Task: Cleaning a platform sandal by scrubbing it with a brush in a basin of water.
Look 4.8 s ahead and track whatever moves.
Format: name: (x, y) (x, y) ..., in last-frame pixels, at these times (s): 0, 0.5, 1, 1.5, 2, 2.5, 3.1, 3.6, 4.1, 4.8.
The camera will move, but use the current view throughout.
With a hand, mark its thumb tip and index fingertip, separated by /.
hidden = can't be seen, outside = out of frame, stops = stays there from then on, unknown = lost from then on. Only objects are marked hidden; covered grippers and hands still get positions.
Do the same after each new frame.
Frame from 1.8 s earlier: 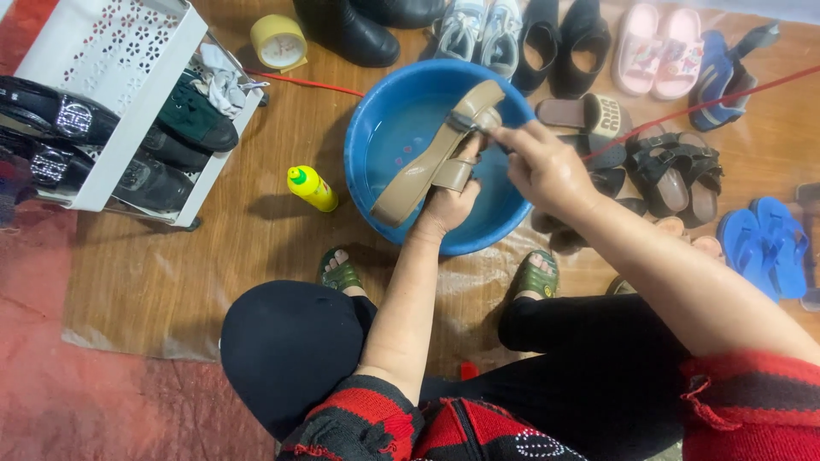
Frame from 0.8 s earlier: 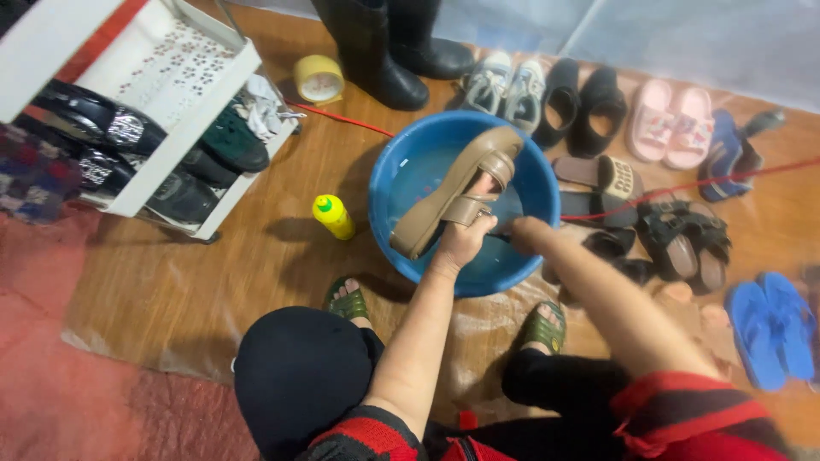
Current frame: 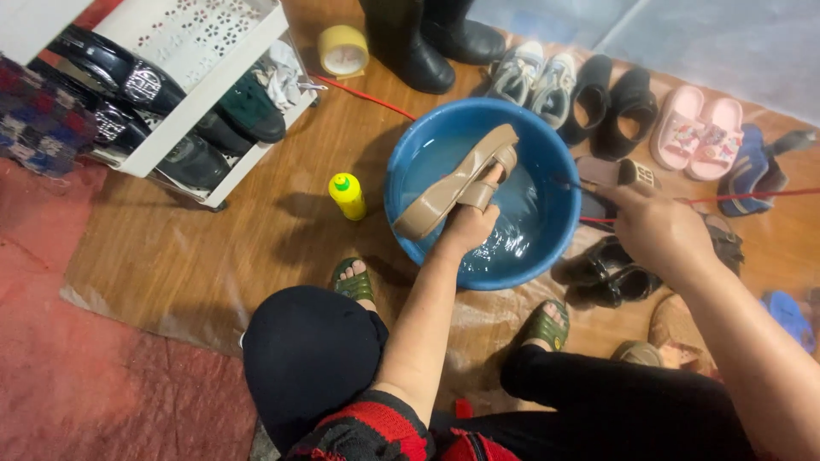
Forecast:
tan platform sandal: (457, 183) (488, 193) (482, 197) (484, 195) (483, 194) (481, 184) (480, 185) (498, 196) (492, 198) (477, 201)
small black scrub brush: (592, 190) (516, 207) (525, 211) (540, 195) (550, 184) (550, 180) (543, 187) (508, 210) (506, 236) (480, 219)
left hand: (493, 207)/(503, 166) (524, 217)/(538, 183) (513, 227)/(535, 183) (513, 225)/(533, 184) (516, 222)/(534, 178) (513, 211)/(522, 165) (501, 199)/(491, 156) (519, 187)/(510, 168) (516, 206)/(512, 172) (493, 182)/(488, 194)
right hand: (623, 214)/(596, 191) (546, 228)/(524, 207) (554, 230)/(537, 211) (563, 217)/(547, 193) (572, 212)/(559, 188) (572, 208)/(559, 180) (569, 211)/(553, 188) (525, 236)/(517, 213) (525, 233)/(522, 218) (489, 202)/(497, 195)

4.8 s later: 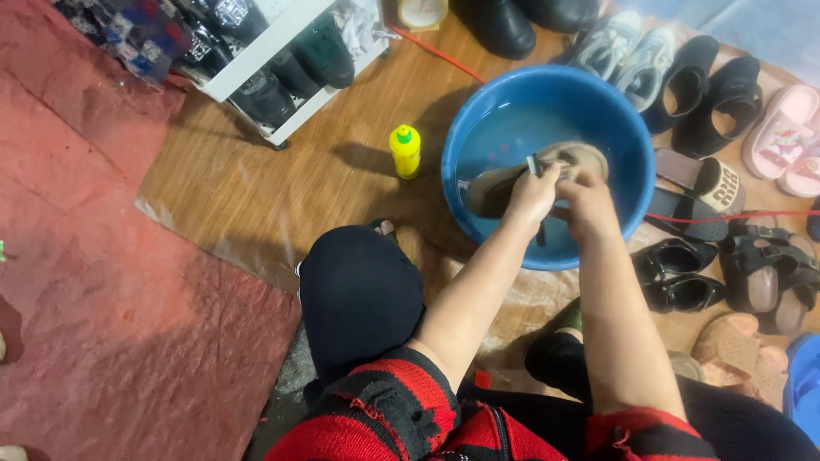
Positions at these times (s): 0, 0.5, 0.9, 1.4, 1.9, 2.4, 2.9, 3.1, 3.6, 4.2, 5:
tan platform sandal: (538, 179) (627, 150) (632, 142) (601, 158) (629, 153) (615, 147) (621, 147) (631, 149) (641, 149) (626, 147) (628, 145)
small black scrub brush: (538, 199) (498, 216) (478, 184) (479, 202) (522, 126) (548, 138) (559, 126) (533, 99) (533, 99) (537, 94) (554, 110)
left hand: (561, 161)/(551, 175) (492, 201)/(493, 186) (479, 198)/(482, 196) (490, 209)/(487, 205) (497, 133)/(487, 138) (533, 141)/(525, 146) (529, 142)/(529, 137) (506, 124)/(506, 115) (504, 124)/(502, 116) (513, 124)/(511, 113) (525, 132)/(521, 122)
right hand: (552, 182)/(562, 176) (667, 173)/(661, 167) (679, 182)/(663, 171) (648, 172)/(624, 157) (562, 182)/(570, 182) (552, 182)/(552, 181) (563, 183)/(560, 179) (573, 179)/(571, 174) (591, 175)/(591, 172) (575, 178)/(580, 174) (607, 185)/(615, 155)

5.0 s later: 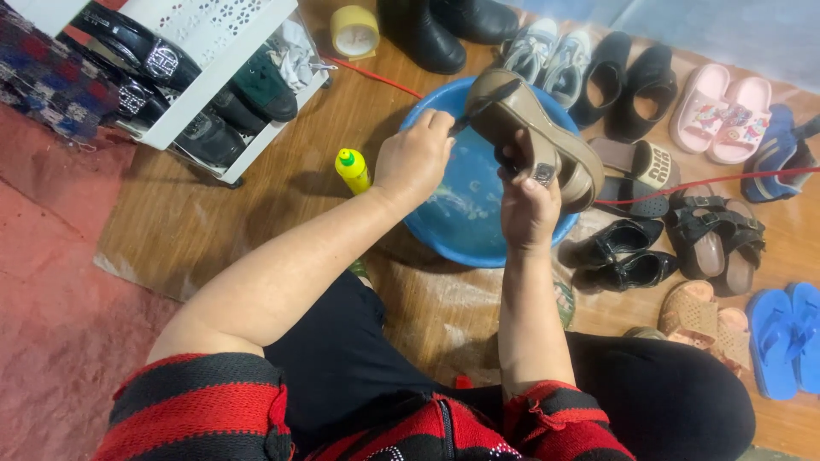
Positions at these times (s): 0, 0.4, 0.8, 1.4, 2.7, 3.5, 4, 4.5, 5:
tan platform sandal: (536, 138) (537, 138) (526, 135) (516, 136) (519, 152) (513, 154) (514, 153) (511, 152) (509, 157)
small black scrub brush: (469, 115) (459, 115) (458, 107) (480, 118) (473, 140) (448, 121) (451, 151) (447, 144) (447, 124)
left hand: (447, 138)/(442, 130) (442, 134)/(437, 123) (439, 131)/(434, 121) (451, 137)/(447, 133) (448, 138)/(444, 138) (418, 115)/(419, 116) (437, 134)/(430, 149) (429, 125)/(419, 140) (420, 122)/(424, 120)
right hand: (524, 178)/(527, 149) (547, 177)/(539, 183) (557, 182)/(542, 193) (555, 178)/(543, 191) (538, 182)/(530, 186) (552, 173)/(546, 176) (558, 171)/(554, 187) (557, 173)/(552, 191) (536, 174)/(526, 163)

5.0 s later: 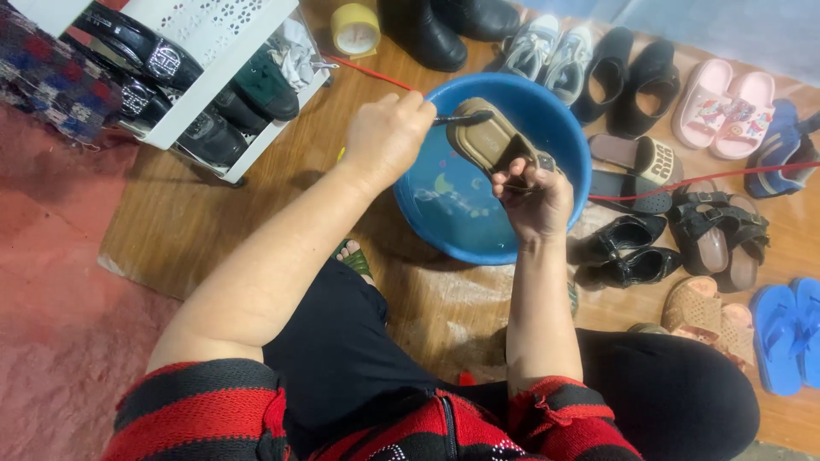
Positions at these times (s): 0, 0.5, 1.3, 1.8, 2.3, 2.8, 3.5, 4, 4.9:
tan platform sandal: (506, 152) (503, 154) (516, 149) (500, 150) (511, 151) (496, 162) (507, 154) (515, 143) (520, 141)
small black scrub brush: (443, 120) (460, 130) (442, 138) (458, 160) (432, 123) (465, 154) (438, 127) (428, 97) (458, 104)
left hand: (417, 118)/(421, 116) (431, 123)/(432, 123) (422, 122)/(413, 136) (438, 140)/(433, 157) (403, 109)/(409, 110) (441, 138)/(445, 140) (410, 120)/(413, 123) (402, 93)/(397, 103) (435, 127)/(442, 113)
right hand: (534, 170)/(524, 159) (530, 173)/(521, 162) (566, 169)/(558, 184) (548, 170)/(542, 185) (544, 168)/(543, 166) (513, 174)/(505, 170) (545, 167)/(541, 164) (565, 162)/(559, 182) (576, 179)/(568, 193)

